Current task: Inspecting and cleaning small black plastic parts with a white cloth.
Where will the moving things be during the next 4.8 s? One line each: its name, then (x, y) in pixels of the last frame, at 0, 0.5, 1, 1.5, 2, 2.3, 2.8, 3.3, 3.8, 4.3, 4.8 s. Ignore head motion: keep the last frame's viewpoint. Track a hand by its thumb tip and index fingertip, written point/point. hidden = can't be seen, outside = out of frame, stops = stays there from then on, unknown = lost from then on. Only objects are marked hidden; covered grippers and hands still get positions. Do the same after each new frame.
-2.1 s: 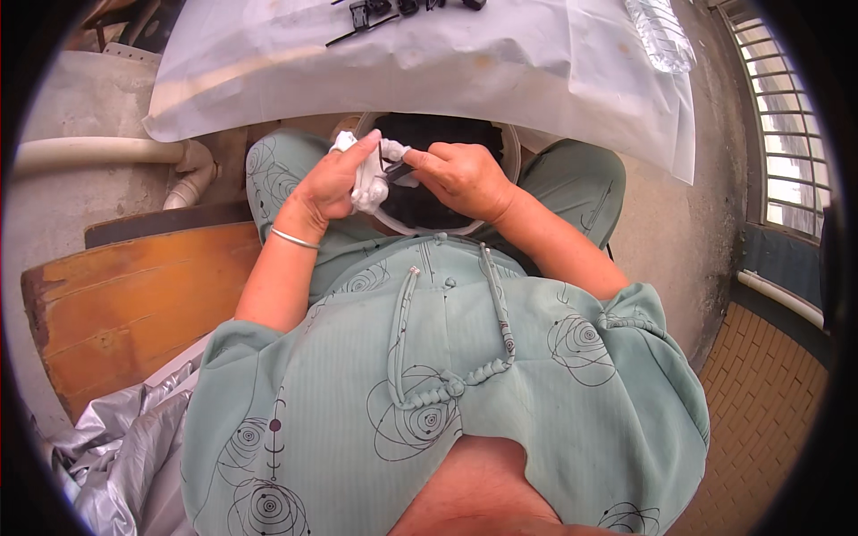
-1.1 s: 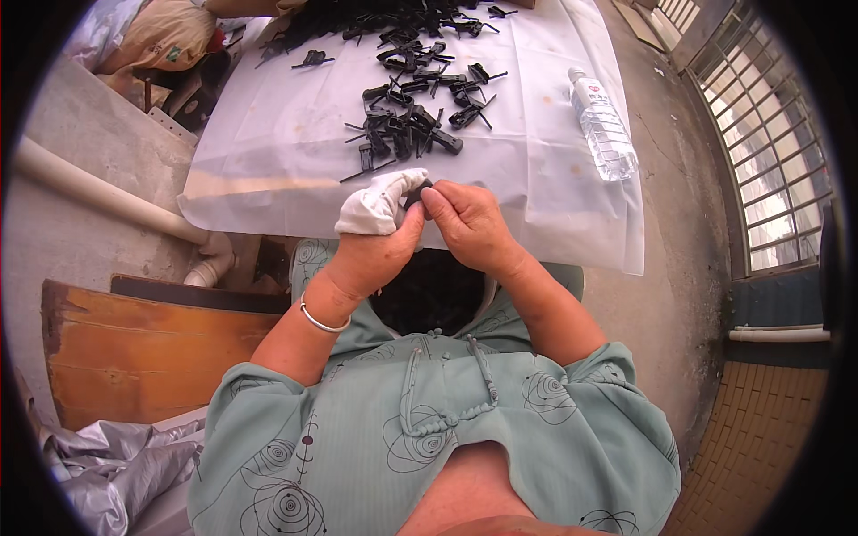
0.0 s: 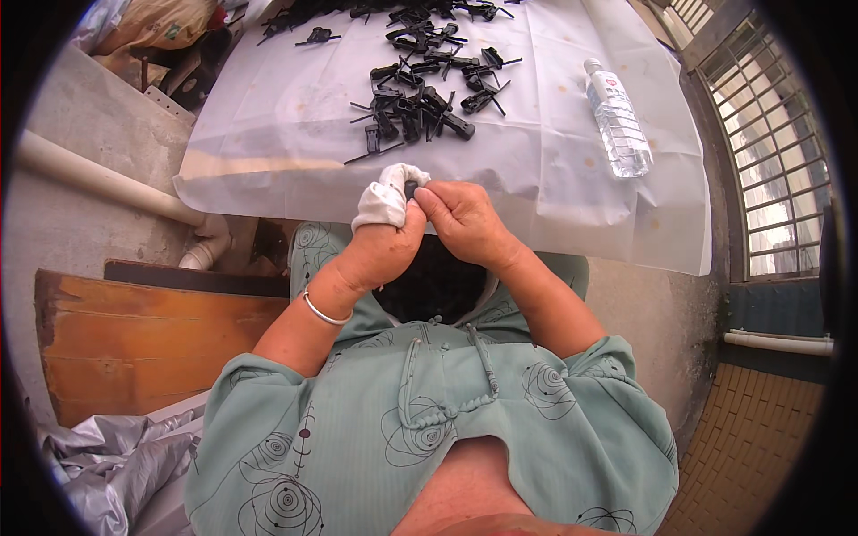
black plastic part: (373, 139) (373, 139) (388, 175) (412, 173) (410, 183) (401, 169) (408, 184) (412, 200) hidden hidden hidden
black plastic part: (459, 126) (459, 126) (459, 126) (459, 126) (459, 126) (459, 126) (459, 126) (459, 126) (439, 161) (424, 181) (414, 183)
small trimming knife: hidden hidden (410, 190) (420, 191) (429, 193) (434, 193) (443, 189) hidden hidden hidden hidden
left hand: (412, 199)/(420, 177) (391, 229)/(396, 208) (375, 176)/(378, 159) (414, 189)/(414, 160) (413, 192)/(413, 165) (406, 179)/(407, 156) (414, 196)/(424, 173) (421, 214)/(427, 184) (405, 172)/(422, 171) (415, 179)/(419, 160) (415, 188)/(414, 161)
right hand: (417, 196)/(426, 208) (397, 165)/(401, 155) (406, 201)/(410, 189) (421, 174)/(430, 188) (415, 180)/(417, 199) (432, 189)/(433, 192) (424, 195)/(430, 197) (430, 188)/(441, 201) (457, 166)/(453, 141) (423, 173)/(437, 172) (419, 182)/(421, 197)

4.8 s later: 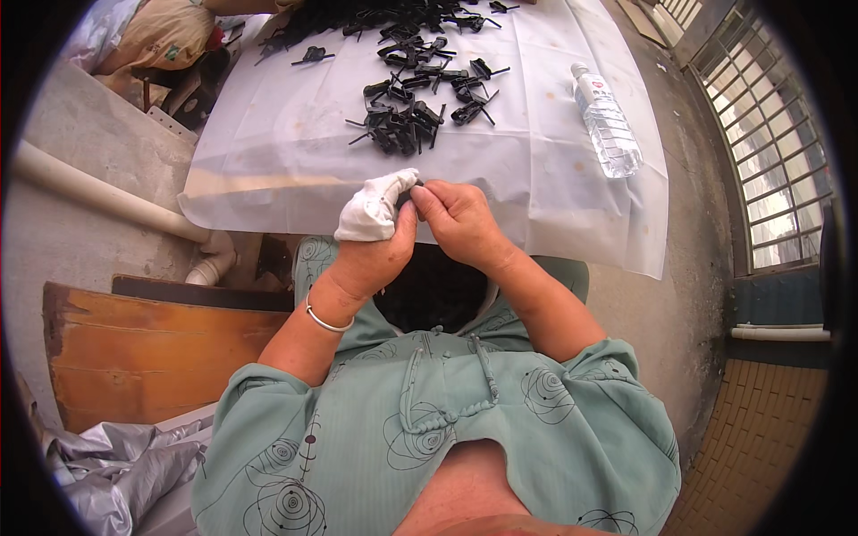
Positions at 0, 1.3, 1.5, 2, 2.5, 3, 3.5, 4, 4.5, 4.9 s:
black plastic part: (408, 196) (408, 215) hidden hidden hidden hidden hidden hidden hidden hidden
black plastic part: hidden hidden hidden (423, 177) (416, 179) (407, 181) (401, 186) (405, 188) (396, 188) hidden
left hand: (409, 201)/(407, 174) (410, 223)/(415, 204) (407, 213)/(413, 187) (407, 175)/(409, 143) (408, 177)/(414, 160) (408, 189)/(407, 162) (406, 194)/(402, 166) (407, 199)/(419, 175) (401, 201)/(408, 180) (406, 208)/(409, 189)
right hand: (413, 195)/(416, 209) (413, 200)/(420, 211) (432, 150)/(438, 144) (443, 176)/(434, 163) (409, 197)/(411, 177) (415, 183)/(419, 198) (413, 185)/(410, 198) (417, 195)/(422, 189) (403, 192)/(413, 205) (421, 155)/(435, 155)

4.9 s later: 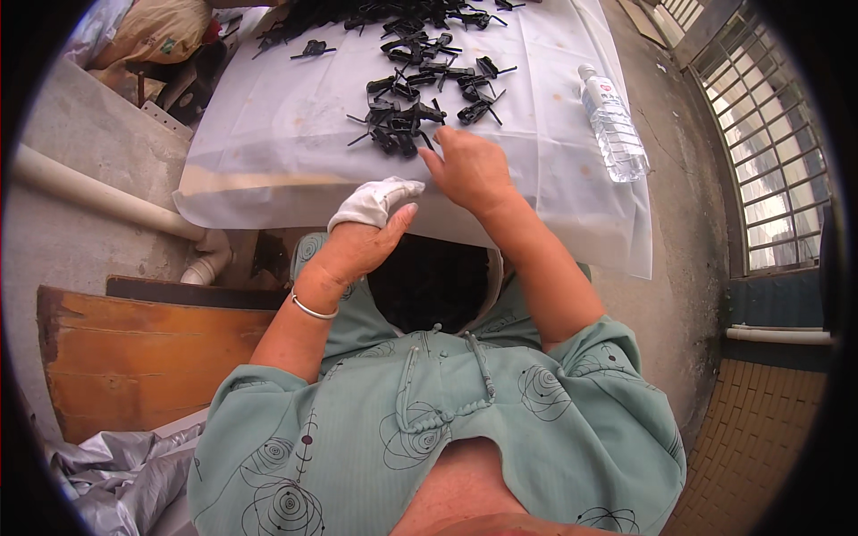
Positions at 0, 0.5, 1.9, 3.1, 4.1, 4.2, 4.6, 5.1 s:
black plastic part: hidden (450, 175) (425, 198) (397, 176) (416, 221) hidden hidden hidden
black plastic part: hidden (452, 144) hidden (452, 171) (452, 171) (451, 168) (438, 217) (430, 189)
small trimming knife: hidden hidden hidden (440, 200) (460, 196) (462, 195) (469, 193) (461, 197)
left hand: (410, 209)/(414, 189) (409, 183)/(408, 146) (419, 187)/(425, 171) (407, 186)/(408, 161) (424, 220)/(432, 193) (415, 206)/(424, 179) (435, 221)/(446, 199) (428, 205)/(430, 181)
right hand: (426, 153)/(439, 154) (497, 130)/(505, 141) (426, 190)/(439, 183) (434, 210)/(439, 197) (450, 196)/(464, 194) (453, 189)/(470, 173) (452, 206)/(456, 188) (438, 187)/(444, 199)

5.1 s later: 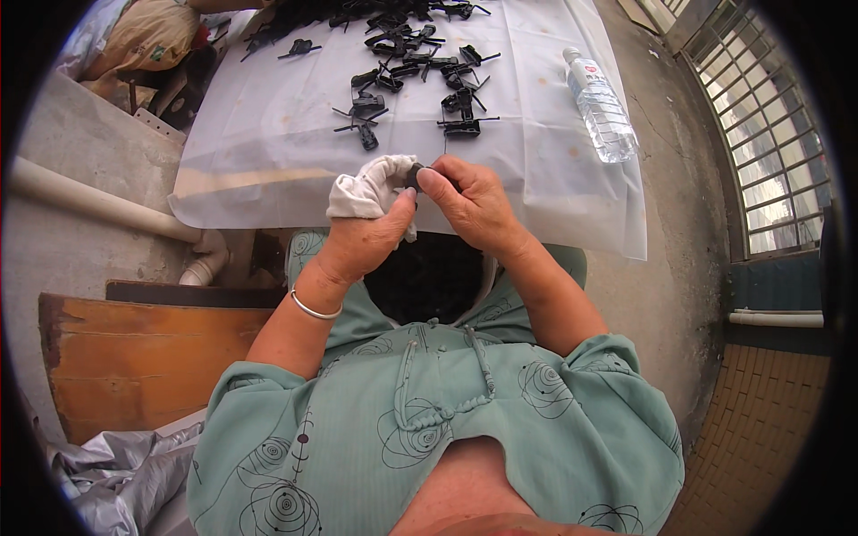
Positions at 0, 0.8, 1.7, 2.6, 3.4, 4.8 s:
black plastic part: (414, 177) (387, 168) (410, 192) hidden hidden hidden
black plastic part: (461, 129) (461, 129) (461, 129) (420, 185) (404, 175) (400, 182)
small trimming knife: (447, 184) (434, 190) hidden (449, 162) hidden (434, 187)
left hand: (413, 193)/(414, 169) (395, 180)/(401, 154) (413, 202)/(417, 179) (416, 179)/(424, 161) (404, 185)/(409, 158) (405, 195)/(421, 172)
right hand: (422, 175)/(430, 187) (427, 195)/(433, 186) (419, 190)/(423, 203) (426, 161)/(433, 168) (408, 176)/(400, 195) (416, 186)/(419, 194)

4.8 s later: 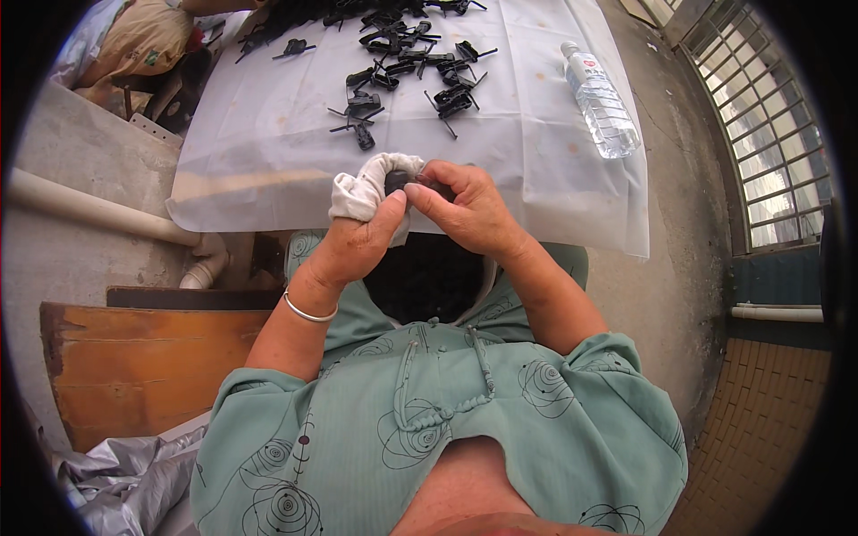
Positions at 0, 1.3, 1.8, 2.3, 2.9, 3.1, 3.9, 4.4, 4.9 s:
black plastic part: (454, 106) (420, 167) (410, 171) (371, 167) (376, 178) (370, 181) hidden hidden hidden
black plastic part: (363, 137) (363, 137) (363, 137) (363, 137) (363, 137) (363, 137) (412, 181) (400, 173) (392, 178)
small trimming knife: (432, 186) (446, 154) (431, 175) (417, 194) hidden hidden hidden hidden hidden
left hand: (402, 195)/(418, 171) (415, 177)/(422, 157) (415, 186)/(413, 156) (380, 174)/(382, 149) (387, 188)/(397, 165) (381, 192)/(386, 168) (367, 179)/(373, 156) (397, 179)/(404, 165) (399, 193)/(402, 169)
right hand: (414, 185)/(417, 193) (426, 173)/(438, 167) (414, 173)/(418, 193) (414, 203)/(416, 197) (395, 185)/(402, 196) (384, 183)/(393, 201) (420, 185)/(440, 169) (392, 221)/(392, 192) (406, 174)/(415, 184)

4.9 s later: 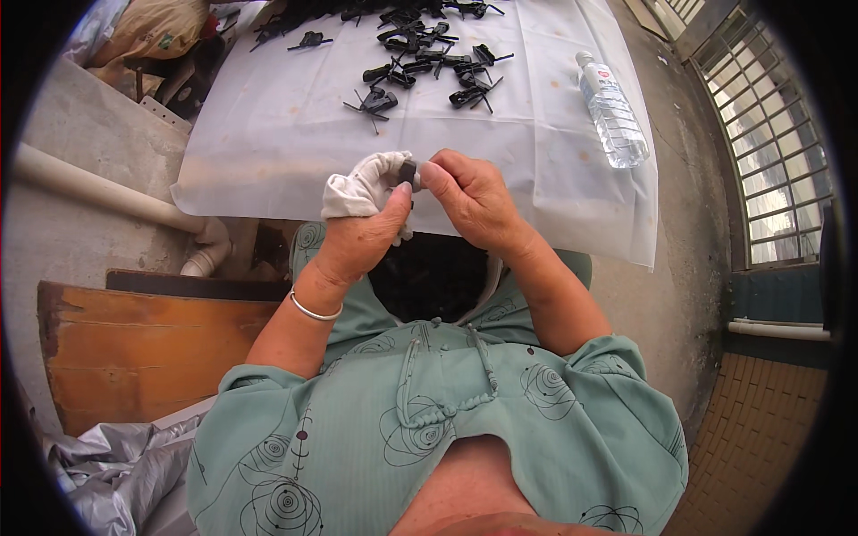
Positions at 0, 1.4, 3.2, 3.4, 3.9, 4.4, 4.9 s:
black plastic part: (381, 103) (381, 103) (384, 160) (390, 164) (361, 154) (372, 168) hidden
small trimming knife: hidden hidden hidden hidden (408, 177) (394, 148) (382, 125)
left hand: (412, 190)/(415, 166) (401, 188)/(410, 168) (388, 175)/(386, 148) (392, 178)/(389, 151) (371, 160)/(372, 137) (379, 180)/(388, 153) (377, 200)/(385, 178)
right hand: (420, 171)/(428, 182) (406, 181)/(413, 192) (396, 163)/(406, 182) (390, 167)/(393, 187) (405, 187)/(408, 182) (384, 173)/(393, 189) (377, 132)/(393, 130)

